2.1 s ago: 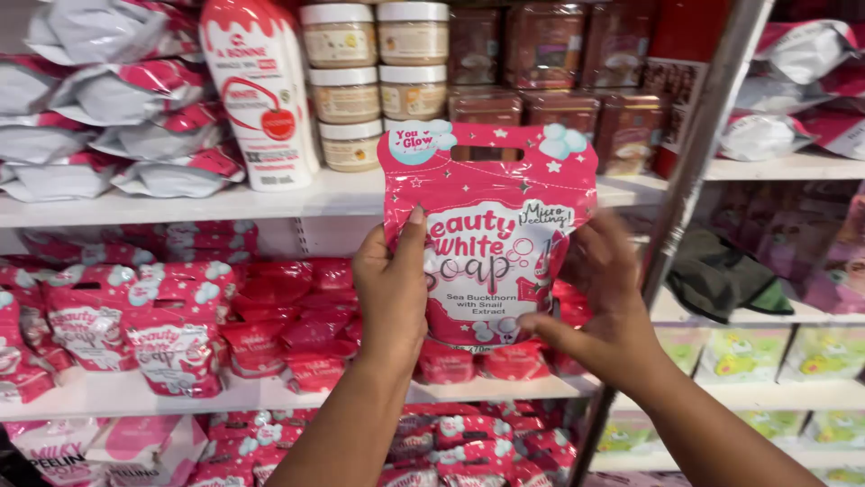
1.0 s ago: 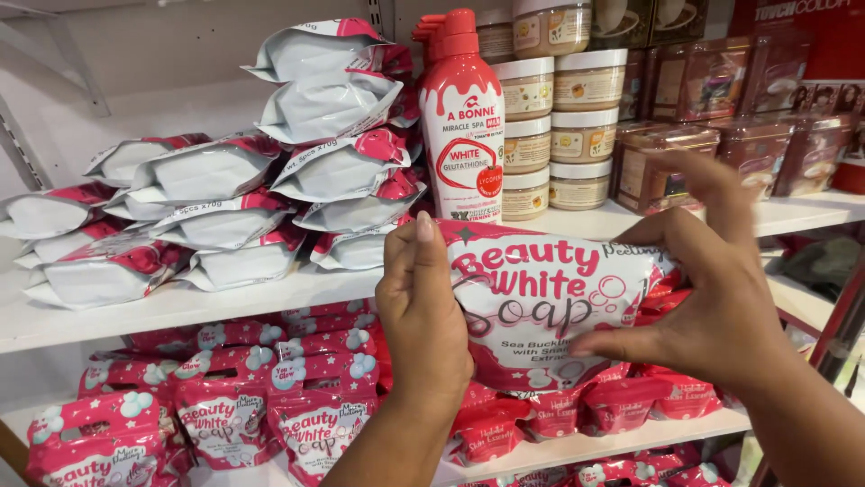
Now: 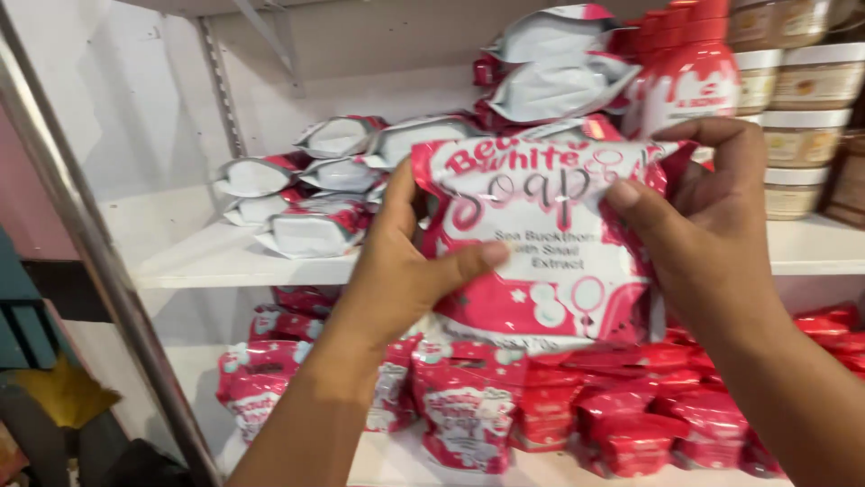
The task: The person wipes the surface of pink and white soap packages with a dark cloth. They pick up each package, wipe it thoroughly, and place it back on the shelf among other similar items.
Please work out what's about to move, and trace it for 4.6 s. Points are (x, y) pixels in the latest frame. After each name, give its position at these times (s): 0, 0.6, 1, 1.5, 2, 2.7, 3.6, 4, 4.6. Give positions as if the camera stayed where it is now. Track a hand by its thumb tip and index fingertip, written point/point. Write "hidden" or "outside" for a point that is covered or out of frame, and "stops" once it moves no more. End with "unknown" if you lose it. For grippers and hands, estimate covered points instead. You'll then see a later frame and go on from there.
pink and white soap pouch: (541, 237) (235, 97) (228, 80) (241, 117) (261, 135) (281, 147) (243, 140) (217, 133) (217, 133)
left hand: (504, 251)/(462, 151) (195, 75)/(133, 52) (212, 111)/(174, 72) (197, 100)/(189, 100) (222, 109)/(209, 132) (258, 135)/(238, 149) (232, 148)/(199, 130) (320, 249)/(312, 205) (699, 457)/(682, 338)
right hand: (622, 187)/(680, 133) (255, 91)/(311, 17) (268, 53)/(325, 53) (269, 90)/(287, 108) (297, 142)/(286, 112) (312, 191)/(300, 149) (285, 222)/(270, 184) (372, 300)/(336, 244) (740, 462)/(705, 377)

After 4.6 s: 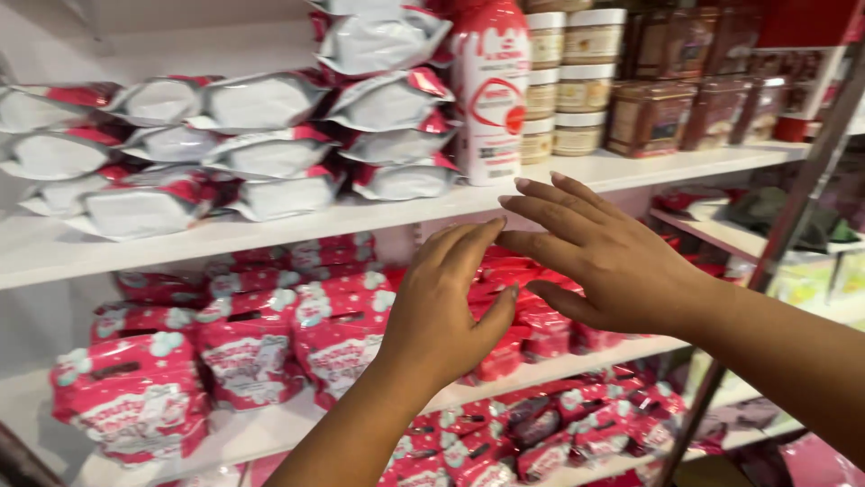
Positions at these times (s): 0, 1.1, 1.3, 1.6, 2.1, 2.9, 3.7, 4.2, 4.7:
pink and white soap pouch: (693, 203) (693, 203) (693, 203) (693, 203) (693, 203) (652, 201) (658, 209) (670, 208) (721, 227)
dark gray-green cloth: (787, 216) (787, 216) (787, 216) (787, 216) (758, 219) (741, 227) (756, 222) (745, 220) (781, 178)
left hand: (511, 291)/(493, 220) (725, 218)/(761, 140) (774, 201)/(806, 130) (852, 217)/(859, 169) (781, 219)/(752, 199) (644, 201)/(624, 206) (647, 221)/(634, 210) (660, 223)/(657, 216) (727, 246)/(699, 242)
right hand: (534, 289)/(508, 241) (785, 163)/(797, 152) (836, 128)/(848, 121) (822, 194)/(844, 198) (716, 241)/(715, 210) (739, 238)/(727, 210) (760, 223)/(747, 200) (753, 222)/(746, 200) (797, 181)/(793, 154)

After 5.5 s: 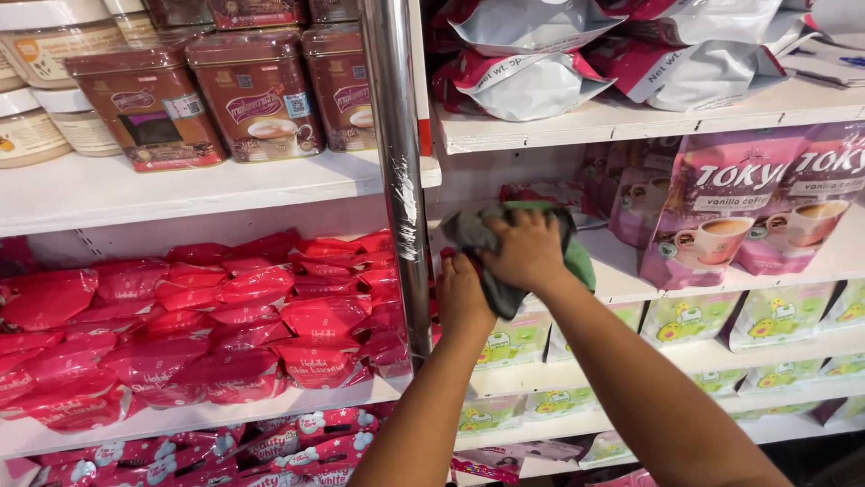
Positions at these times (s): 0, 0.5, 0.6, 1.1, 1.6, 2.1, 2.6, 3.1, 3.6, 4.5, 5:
pink and white soap pouch: (453, 257) (489, 261) (487, 264) (484, 262) (487, 266) (491, 270) (488, 267) (497, 264) (488, 236) (502, 267) (518, 275)
dark gray-green cloth: (507, 250) (523, 238) (514, 239) (536, 266) (491, 264) (540, 254) (532, 251) (548, 253) (587, 228) (516, 241) (546, 237)
left hand: (491, 295)/(463, 257) (504, 299)/(458, 252) (507, 298)/(458, 252) (505, 297)/(459, 254) (473, 282)/(457, 250) (517, 299)/(486, 255) (469, 252)/(435, 246) (495, 254)/(448, 249) (492, 263)/(443, 207) (524, 284)/(503, 242) (538, 298)/(512, 247)
right hand: (483, 256)/(490, 219) (522, 245)/(530, 214) (505, 239)/(514, 211) (548, 271)/(544, 248) (472, 277)/(471, 242) (536, 250)/(561, 225) (528, 256)/(540, 229) (538, 259)/(550, 235) (568, 233)/(588, 197) (524, 239)/(525, 191) (534, 247)/(544, 193)

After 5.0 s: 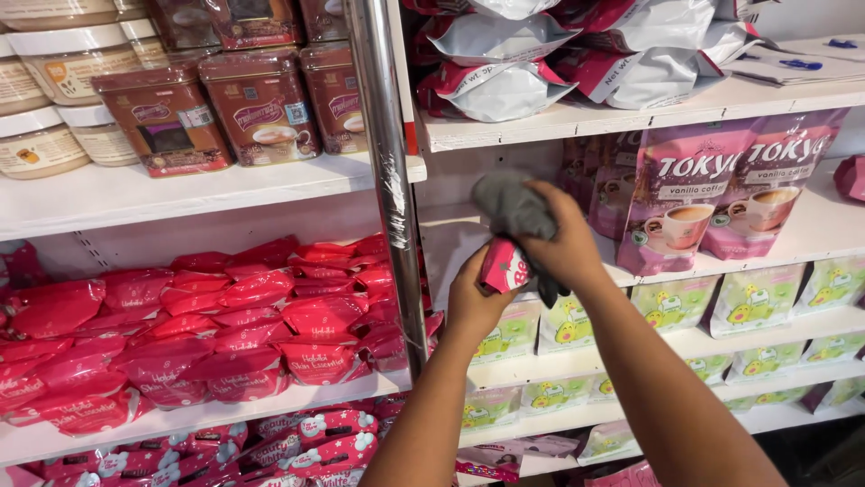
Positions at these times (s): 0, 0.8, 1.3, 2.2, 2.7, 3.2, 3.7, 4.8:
pink and white soap pouch: (504, 265) (512, 240) (492, 228) (477, 263) (458, 217) (465, 228) (480, 247) (481, 239)
dark gray-green cloth: (520, 216) (582, 235) (539, 264) (483, 235) (472, 258) (495, 254) (545, 264) (500, 270)
left hand: (523, 285)/(498, 240) (486, 244)/(429, 239) (480, 240)/(459, 217) (451, 259)/(467, 254) (458, 265)/(472, 253) (444, 249)/(466, 237) (441, 245)/(459, 235) (470, 248)/(476, 247)
right hand: (517, 237)/(523, 188) (548, 263)/(565, 220) (522, 276)/(527, 245) (482, 241)/(487, 210) (476, 263)/(470, 233) (497, 266)/(500, 230) (546, 257)/(556, 239) (508, 270)/(511, 244)

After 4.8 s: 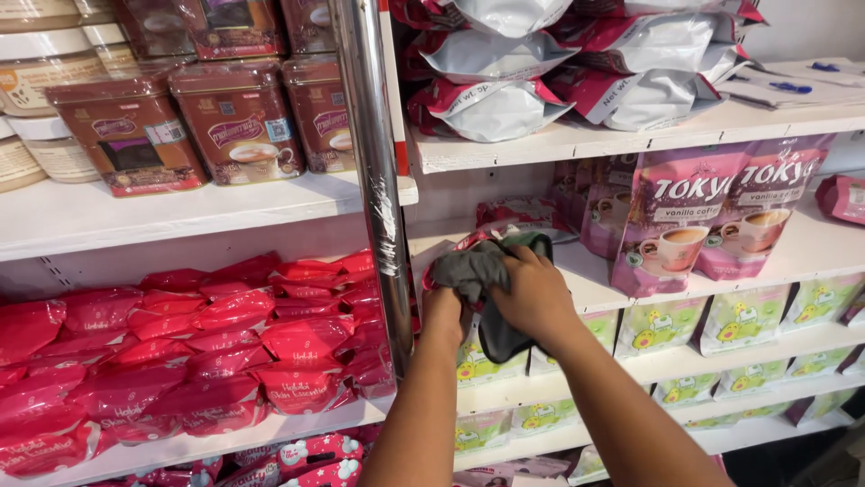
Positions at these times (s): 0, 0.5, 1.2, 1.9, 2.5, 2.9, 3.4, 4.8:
pink and white soap pouch: (470, 250) (490, 283) (474, 261) (487, 246) (519, 271) (325, 329) (15, 360) outside
dark gray-green cloth: (489, 284) (444, 244) (494, 210) (557, 269) (557, 269) (557, 269) (557, 269) hidden
left hand: (459, 259)/(464, 259) (448, 264)/(461, 255) (471, 264)/(462, 255) (485, 238)/(462, 215) (467, 351)/(482, 239) (205, 397)/(221, 253) outside outside
right hand: (497, 284)/(501, 258) (449, 259)/(442, 217) (509, 229)/(508, 201) (497, 320)/(488, 245) (524, 334)/(549, 266) (387, 387)/(414, 271) (131, 393)/(164, 300) outside

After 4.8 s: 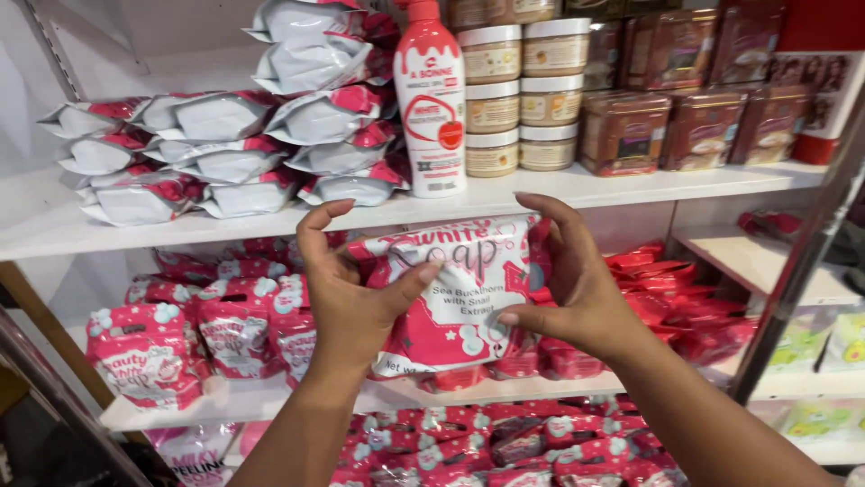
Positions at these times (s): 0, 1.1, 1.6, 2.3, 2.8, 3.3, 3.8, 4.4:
pink and white soap pouch: (446, 298) (292, 263) (91, 216) (126, 74) (229, 62) (296, 89) (282, 100) (300, 109)
left hand: (434, 267)/(351, 204) (257, 318)/(225, 249) (36, 243)/(15, 208) (85, 77)/(81, 68) (208, 70)/(198, 55) (289, 90)/(275, 93) (278, 97)/(265, 95) (296, 110)/(277, 98)
right hand: (502, 318)/(518, 204) (357, 276)/(392, 246) (147, 281)/(182, 203) (172, 93)/(189, 49) (255, 57)/(272, 30) (313, 73)/(304, 55) (308, 105)/(294, 93) (324, 111)/(321, 109)

